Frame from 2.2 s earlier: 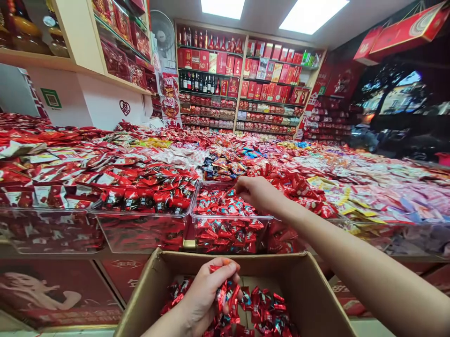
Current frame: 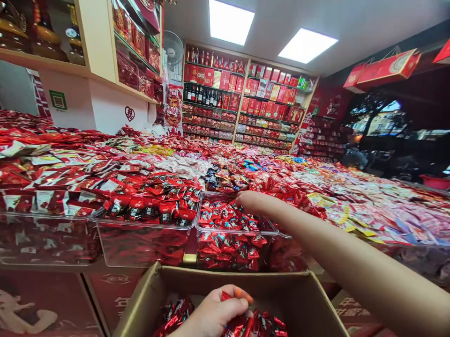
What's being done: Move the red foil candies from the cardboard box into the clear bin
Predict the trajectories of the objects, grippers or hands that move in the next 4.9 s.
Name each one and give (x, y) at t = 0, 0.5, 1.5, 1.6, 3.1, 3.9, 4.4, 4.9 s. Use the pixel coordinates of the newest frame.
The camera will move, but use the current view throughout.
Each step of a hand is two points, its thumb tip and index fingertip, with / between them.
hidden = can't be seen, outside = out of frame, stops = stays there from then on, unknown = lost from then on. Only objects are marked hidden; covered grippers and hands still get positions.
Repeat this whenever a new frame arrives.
handful of red foil candies: (237, 320) (236, 320) (250, 307) (248, 311) hidden (240, 294) (237, 301) hidden
red foil candy: hidden hidden (265, 295) (261, 292) (254, 297) (264, 291) hidden hidden
left hand: (252, 300)/(250, 301) (239, 320)/(243, 286) (262, 288)/(258, 291) (254, 282)/(251, 290) unknown
right hand: (239, 209)/(239, 207) (244, 219)/(244, 218) (270, 298)/(268, 295) (271, 312)/(262, 287) (259, 313)/(252, 297) (270, 280)/(267, 285) (238, 210)/(235, 201) (244, 235)/(239, 233)

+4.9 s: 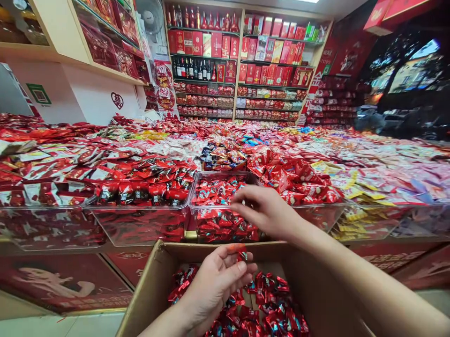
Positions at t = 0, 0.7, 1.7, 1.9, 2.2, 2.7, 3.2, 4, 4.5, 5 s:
red foil candy: (241, 256) (252, 262) hidden hidden hidden hidden hidden hidden hidden hidden
red foil candy: hidden hidden hidden hidden hidden hidden (247, 250) (245, 248) (243, 241) (242, 241)
right hand: (233, 211)/(229, 209) (261, 270)/(258, 260) (241, 201)/(245, 207) (239, 332)/outside (231, 336)/(226, 335) (243, 325)/(233, 326) (254, 264)/(251, 237) (262, 261)/(254, 250) (269, 241)/(262, 231) (272, 245)/(269, 244)

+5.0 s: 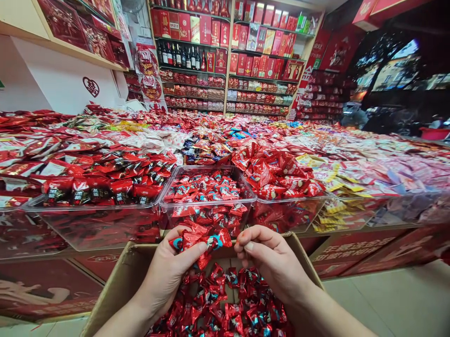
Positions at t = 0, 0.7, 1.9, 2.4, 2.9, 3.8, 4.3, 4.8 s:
handful of red foil candies: (193, 242) (197, 255) (197, 271) (207, 265) (209, 276) (197, 265) (198, 259) (216, 279)
red foil candy: (217, 241) (224, 253) (211, 252) (231, 253) (229, 261) hidden hidden hidden
left hand: (207, 243)/(194, 231) (215, 256)/(201, 248) (219, 277)/(207, 261) (219, 256)/(210, 252) (220, 265)/(220, 258) (208, 248)/(202, 252) (212, 252)/(205, 245) (225, 302)/(230, 266)
right hand: (246, 246)/(243, 244) (225, 260)/(227, 246) (217, 237)/(211, 232) (237, 249)/(237, 252) (234, 270)/(228, 253) (217, 192)/(217, 188) (205, 183)/(211, 189) (221, 282)/(215, 270)

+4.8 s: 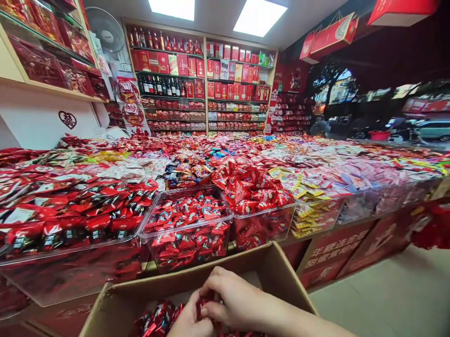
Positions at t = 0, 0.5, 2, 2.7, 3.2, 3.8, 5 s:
handful of red foil candies: (204, 309) (207, 307) (197, 304) (194, 317) hidden hidden hidden
red foil candy: hidden hidden (195, 288) (199, 288) (201, 279) (203, 275) hidden
left hand: (214, 333)/(219, 291) (208, 276)/(218, 289) (202, 288)/(206, 308) (195, 279)/(201, 315) (195, 282)/(203, 306) (202, 282)/(204, 266) (201, 288)/(204, 295)
right hand: (208, 310)/(202, 299) (213, 299)/(203, 294) (206, 286)/(211, 283) (207, 299)/(201, 282) (208, 291)/(205, 263) (214, 280)/(210, 270) (198, 194)/(200, 192)

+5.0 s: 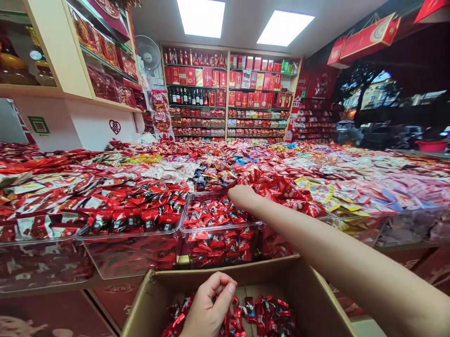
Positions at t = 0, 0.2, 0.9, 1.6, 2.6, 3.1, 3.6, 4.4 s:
red foil candy: hidden hidden hidden hidden (220, 322) (223, 325) (238, 290) (241, 284)
left hand: (234, 282)/(236, 290) (229, 276)/(235, 285) (236, 277)/(240, 280) (231, 269)/(236, 277) (223, 267)/(233, 283) (231, 279)/(233, 285) (238, 289)/(238, 274) (238, 283)/(234, 281)
right hand: (227, 196)/(229, 194) (231, 217)/(230, 220) (242, 282)/(239, 287) (246, 276)/(250, 286) (243, 216)/(241, 219) (238, 234)/(238, 241) (241, 300)/(234, 289) (242, 291)/(236, 284)

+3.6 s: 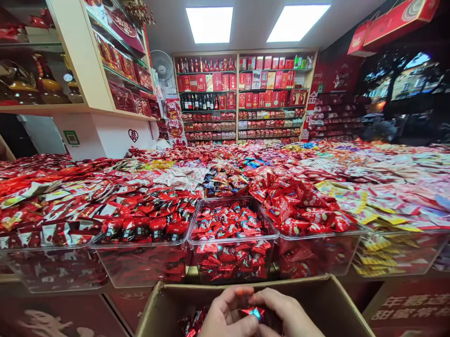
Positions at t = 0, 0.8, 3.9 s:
left hand: (252, 314)/(252, 294) (253, 307)/(247, 303) outside/(251, 336)
right hand: (257, 326)/(248, 311) (257, 317)/(251, 306) outside

